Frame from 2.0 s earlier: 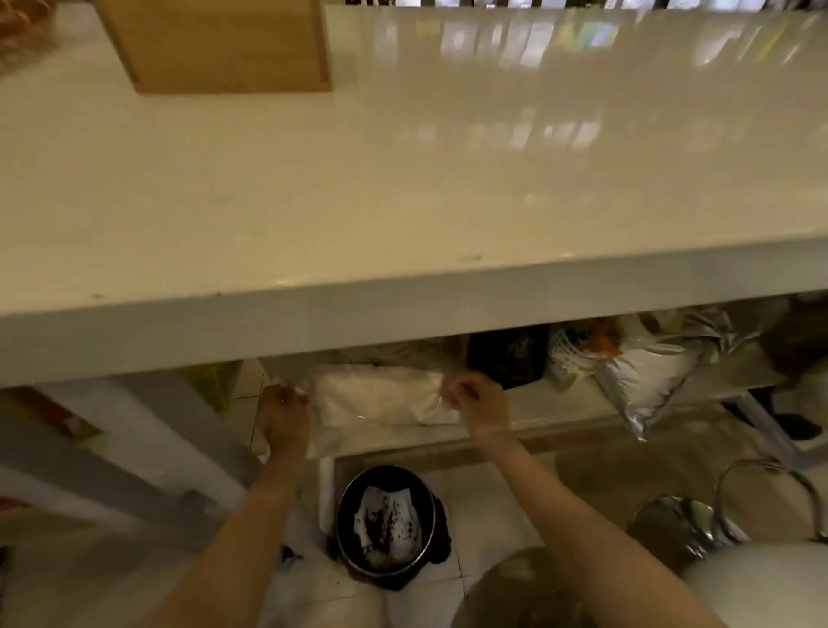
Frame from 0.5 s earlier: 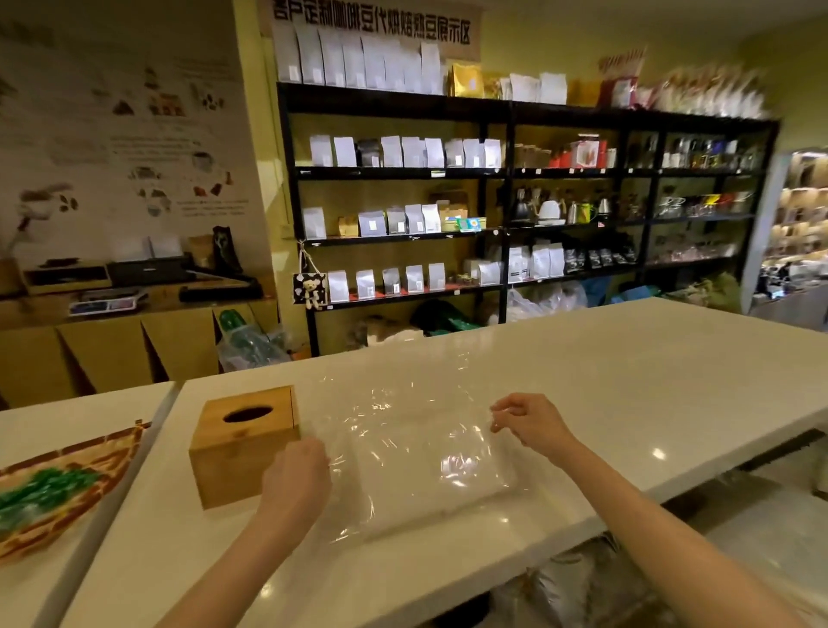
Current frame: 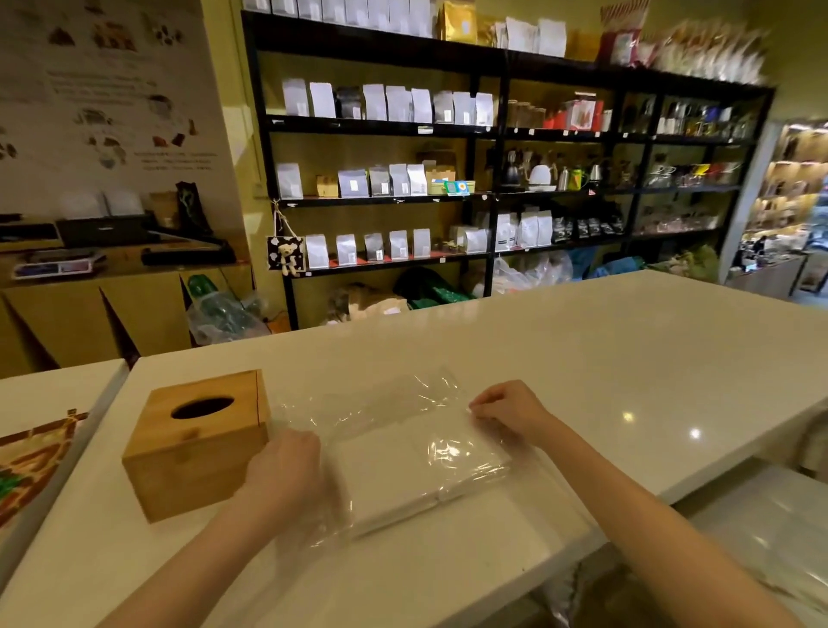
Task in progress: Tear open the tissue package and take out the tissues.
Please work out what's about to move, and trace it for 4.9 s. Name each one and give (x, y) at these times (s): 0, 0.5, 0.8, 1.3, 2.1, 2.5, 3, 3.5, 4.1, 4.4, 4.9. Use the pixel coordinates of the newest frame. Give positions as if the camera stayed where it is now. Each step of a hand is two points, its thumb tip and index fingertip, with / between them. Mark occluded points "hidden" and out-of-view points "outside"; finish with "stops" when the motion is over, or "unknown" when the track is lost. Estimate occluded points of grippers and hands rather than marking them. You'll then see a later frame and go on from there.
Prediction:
clear plastic tissue bag: (399, 460) (398, 467) (415, 457) (411, 453) (426, 438) (444, 493) (432, 532) (415, 466) (373, 410) stops
stack of white tissues: (375, 479) (386, 475) (386, 475) (386, 475) (386, 475) (386, 475) (372, 461) (365, 412) stops
stack of white tissues: (453, 449) (458, 448) (458, 448) (458, 448) (458, 448) (458, 448) (437, 442) (420, 402) (425, 393) stops
left hand: (301, 459)/(303, 457) (438, 392)/(441, 383) (443, 380)/(457, 398) (438, 380)/(452, 397) (407, 434)/(416, 440) (485, 572)/(484, 570) (444, 532)/(404, 459) (400, 448)/(382, 424) (338, 385)/(338, 362) (214, 434)/(189, 377) (196, 448)/(181, 387)
right hand: (476, 414)/(471, 412) (470, 400)/(473, 405) (467, 403)/(468, 407) (471, 390)/(477, 399) (503, 350)/(492, 370) (516, 444)/(500, 452) (458, 495)/(433, 447) (428, 437)/(416, 401) (355, 379)/(342, 351) (231, 437)/(233, 365) (230, 436)/(227, 379)

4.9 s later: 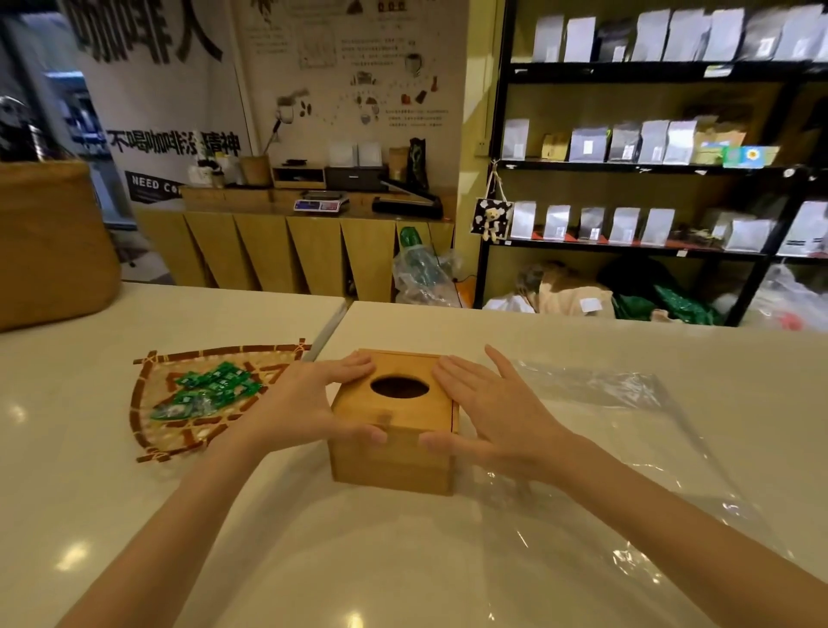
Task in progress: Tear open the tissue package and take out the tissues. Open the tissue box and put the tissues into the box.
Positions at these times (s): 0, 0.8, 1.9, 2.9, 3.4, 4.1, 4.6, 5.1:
clear plastic tissue bag: (615, 511) (615, 511) (772, 574) (725, 563) (680, 546) (649, 513) (649, 533) (656, 467)
stack of white tissues: (550, 434) (550, 434) (550, 434) (614, 468) (630, 487) outside outside (564, 397)
bamboo tissue box lid with oval hole: (399, 387) (407, 325) (415, 315) stops
left hand: (385, 437)/(383, 356) (378, 326)/(366, 317) outside/(796, 592) (607, 429)/(603, 397) (579, 425)/(584, 422) (568, 456)/(596, 435) (598, 465)/(592, 422) (496, 321)/(567, 447)
right hand: (419, 437)/(425, 361) (437, 322)/(428, 344) (628, 460)/(645, 413) (653, 553)/(642, 475) (665, 565)/(644, 496) outside outside (617, 408)/(605, 399)

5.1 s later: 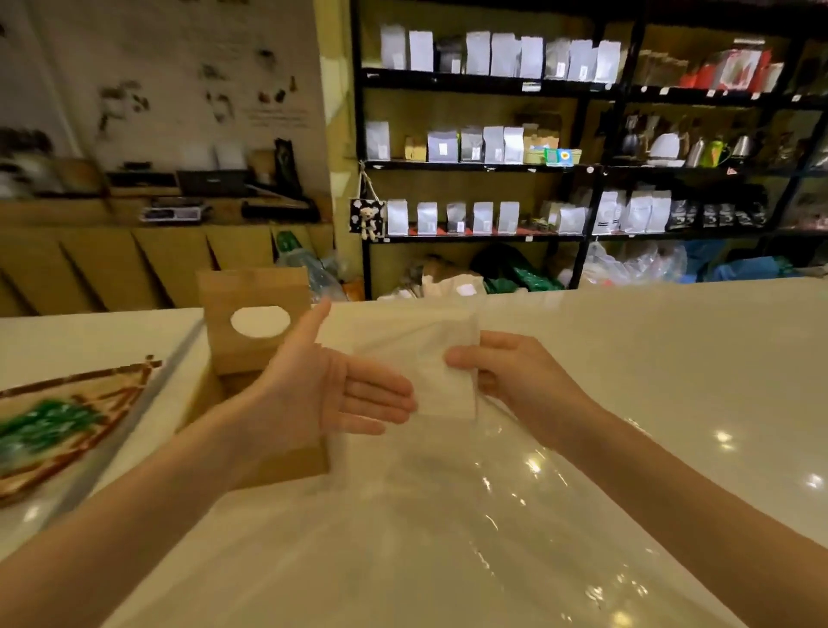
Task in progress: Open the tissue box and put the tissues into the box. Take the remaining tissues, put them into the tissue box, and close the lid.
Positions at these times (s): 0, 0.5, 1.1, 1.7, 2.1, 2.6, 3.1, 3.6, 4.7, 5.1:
clear plastic tissue bag: (517, 492) (517, 492) (517, 492) (517, 492) (517, 492) (517, 492) (517, 492) (517, 492) (522, 458) (520, 458)
stack of white tissues: (411, 360) (262, 341) (251, 367) (258, 379) (259, 387) (265, 399) (268, 405) (265, 410) (271, 405) (271, 405)
left hand: (333, 298)/(408, 399) (239, 321)/(243, 328) (221, 336)/(209, 346) (224, 355)/(220, 357) (232, 369)/(220, 377) (233, 388)/(221, 396) (221, 389)/(215, 379) (211, 409)/(220, 390) (637, 496)/(634, 432) (620, 476)/(639, 449)
right hand: (441, 357)/(434, 352) (310, 362)/(271, 316) (295, 343)/(288, 348) (294, 345)/(299, 347) (294, 357)/(299, 359) (306, 379)/(311, 379) (310, 362)/(314, 362) (318, 395)/(320, 387) (637, 423)/(614, 418) (661, 524)/(627, 492)

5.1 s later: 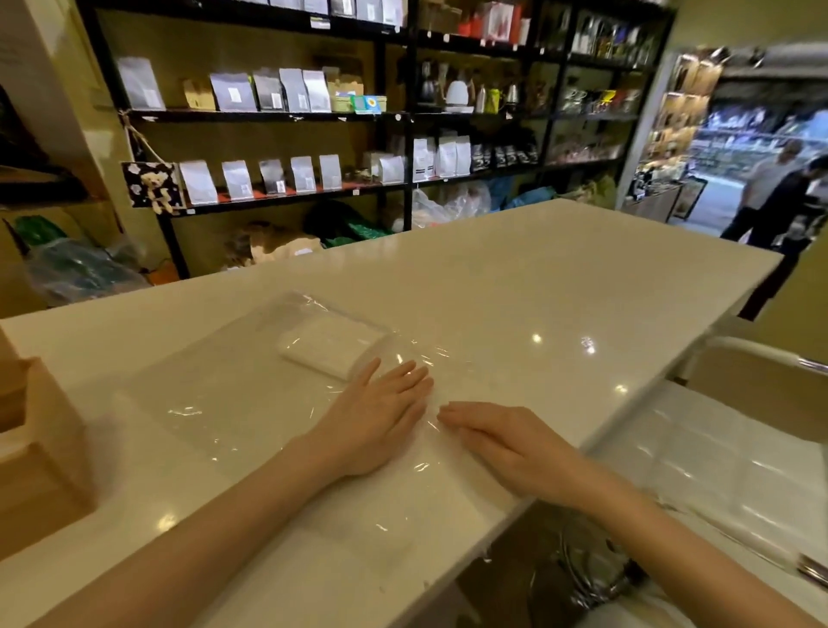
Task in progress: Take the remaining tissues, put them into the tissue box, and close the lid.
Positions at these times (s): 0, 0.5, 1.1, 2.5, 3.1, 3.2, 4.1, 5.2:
clear plastic tissue bag: (330, 414) (328, 406) (327, 417) (326, 424) (299, 392) stops
stack of white tissues: (331, 344) (333, 348) (365, 366) (392, 326) (83, 369) (59, 373) outside outside
left hand: (422, 399)/(438, 369) (325, 335)/(315, 307) (305, 353)/(307, 319) (294, 304)/(317, 347) outside/(60, 350) outside/(14, 367) outside outside
right hand: (455, 428)/(430, 410) (350, 392)/(347, 343) (375, 413)/(367, 370) (428, 321)/(425, 321) (143, 387)/(91, 356) (129, 395)/(63, 342) outside outside/(24, 407)

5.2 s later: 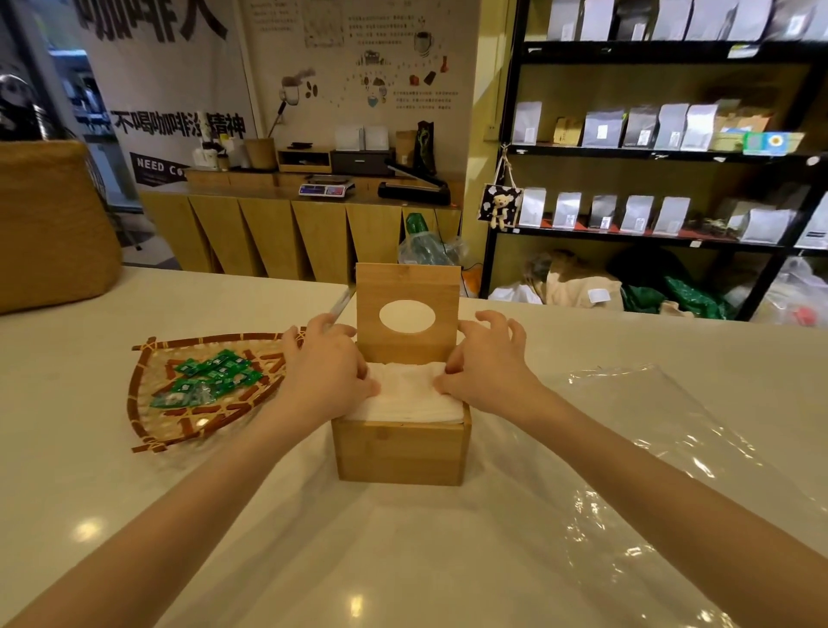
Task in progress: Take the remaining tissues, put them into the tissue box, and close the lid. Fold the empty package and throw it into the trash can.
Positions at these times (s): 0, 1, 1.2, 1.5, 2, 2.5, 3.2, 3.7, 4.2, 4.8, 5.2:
clear plastic tissue bag: (660, 486) (660, 486) (660, 486) (660, 486) (660, 486) (660, 486) (660, 486) (657, 542) (677, 537) (673, 540) (692, 551)
bamboo tissue box lid with oval hole: (408, 316) (408, 316) (408, 316) (408, 316) (411, 316) (403, 358) (409, 383) stops
left hand: (378, 382)/(364, 389) (357, 401)/(371, 372) (345, 397)/(365, 381) (377, 370)/(369, 355) (391, 316)/(384, 263) (373, 374)/(390, 334) (424, 419)/(420, 386) (576, 503)/(514, 433) (579, 484)/(583, 423) (573, 426)/(543, 378) (568, 393)/(567, 369)
right hand: (437, 372)/(447, 382) (445, 411)/(459, 404) (455, 408)/(460, 400) (431, 349)/(448, 346) (438, 308)/(436, 264) (449, 368)/(428, 348) (489, 401)/(476, 362) (747, 472)/(770, 485) (749, 476)/(782, 447) (770, 484)/(780, 476) outside/(824, 398)

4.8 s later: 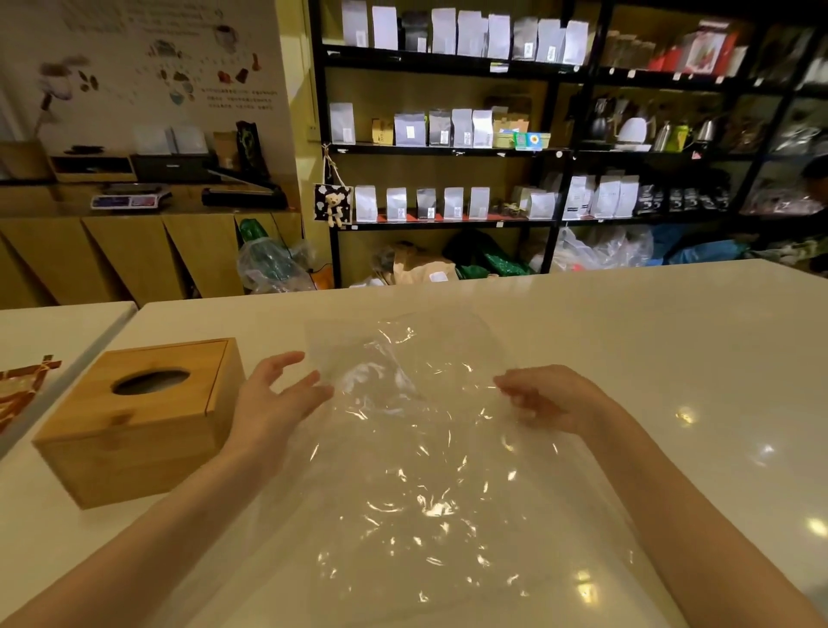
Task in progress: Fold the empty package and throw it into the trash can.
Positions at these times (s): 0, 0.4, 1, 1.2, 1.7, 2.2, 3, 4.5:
clear plastic tissue bag: (420, 453) (415, 454) (413, 399) (410, 375) (394, 295) (404, 326) (398, 337) outside
left hand: (333, 383)/(307, 348) (311, 353)/(313, 333) (317, 311)/(318, 295) (325, 310)/(322, 304) (222, 169)/(297, 231) (333, 296)/(348, 282) (319, 298)/(330, 285) outside
right hand: (490, 389)/(498, 381) (506, 330)/(502, 315) (513, 305)/(513, 292) (520, 305)/(515, 301) (442, 272)/(432, 270) (456, 289)/(448, 288) (467, 286)/(454, 266) outside/(453, 590)

